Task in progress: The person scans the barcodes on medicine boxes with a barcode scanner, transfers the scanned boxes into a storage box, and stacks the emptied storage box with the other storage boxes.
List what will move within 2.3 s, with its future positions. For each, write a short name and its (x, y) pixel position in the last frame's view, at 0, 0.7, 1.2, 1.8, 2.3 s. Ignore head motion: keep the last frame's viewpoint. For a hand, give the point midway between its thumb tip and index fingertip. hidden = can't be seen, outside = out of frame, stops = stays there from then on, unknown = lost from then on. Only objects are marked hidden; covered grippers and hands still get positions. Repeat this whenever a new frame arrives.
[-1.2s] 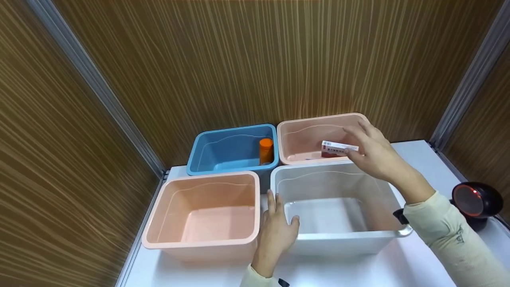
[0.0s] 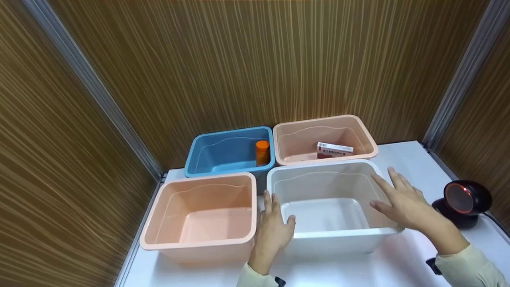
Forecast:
left hand: (288, 202) (286, 196) (279, 197) stops
right hand: (374, 187) (381, 189) (385, 185) (390, 190) (397, 189)

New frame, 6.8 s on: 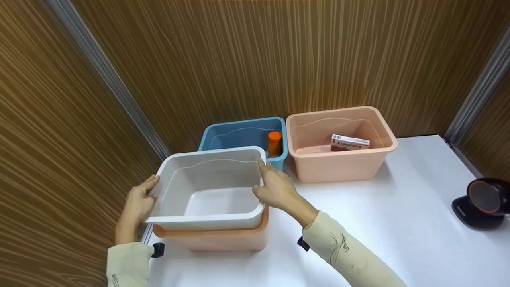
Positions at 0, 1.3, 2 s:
white plastic storage box: (209, 190) (213, 198) (214, 199)
left hand: (160, 184) (167, 195) (168, 195)
right hand: (262, 170) (263, 182) (265, 183)

